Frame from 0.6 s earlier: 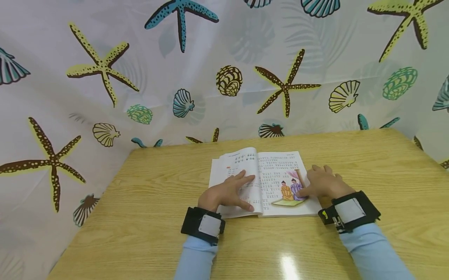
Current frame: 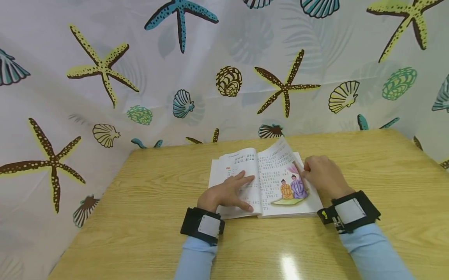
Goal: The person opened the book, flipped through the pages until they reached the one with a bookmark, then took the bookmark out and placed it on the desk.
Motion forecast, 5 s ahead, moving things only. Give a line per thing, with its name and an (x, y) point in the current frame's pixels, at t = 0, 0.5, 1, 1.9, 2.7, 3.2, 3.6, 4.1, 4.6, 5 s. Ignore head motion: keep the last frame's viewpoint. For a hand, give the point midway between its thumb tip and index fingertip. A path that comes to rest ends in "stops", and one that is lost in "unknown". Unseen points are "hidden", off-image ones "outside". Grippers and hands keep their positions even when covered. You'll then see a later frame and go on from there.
right hand: (302, 172) (301, 170) (301, 171) (281, 165) (257, 192) (257, 192) (257, 193) (258, 192) (290, 184) (291, 182)

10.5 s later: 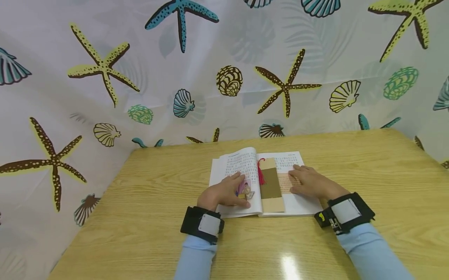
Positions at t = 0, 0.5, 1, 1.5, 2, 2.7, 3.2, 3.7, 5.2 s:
brown bookmark with red tassel: (271, 184) (271, 184) (268, 184) (269, 184) (275, 182) (293, 179) (305, 177) (316, 176) hidden
right hand: (288, 179) (284, 183) (278, 188) (278, 188) (285, 187) (300, 181) (311, 180) (322, 180) unknown

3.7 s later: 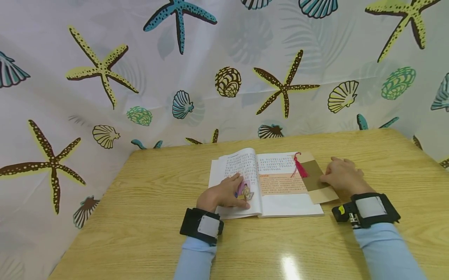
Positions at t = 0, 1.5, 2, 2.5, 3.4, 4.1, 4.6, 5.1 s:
yellow-covered children's book: hidden hidden (262, 183) (262, 183) (262, 183) (267, 178) (286, 180) (287, 180)
brown bookmark with red tassel: (314, 177) hidden (346, 174) stops

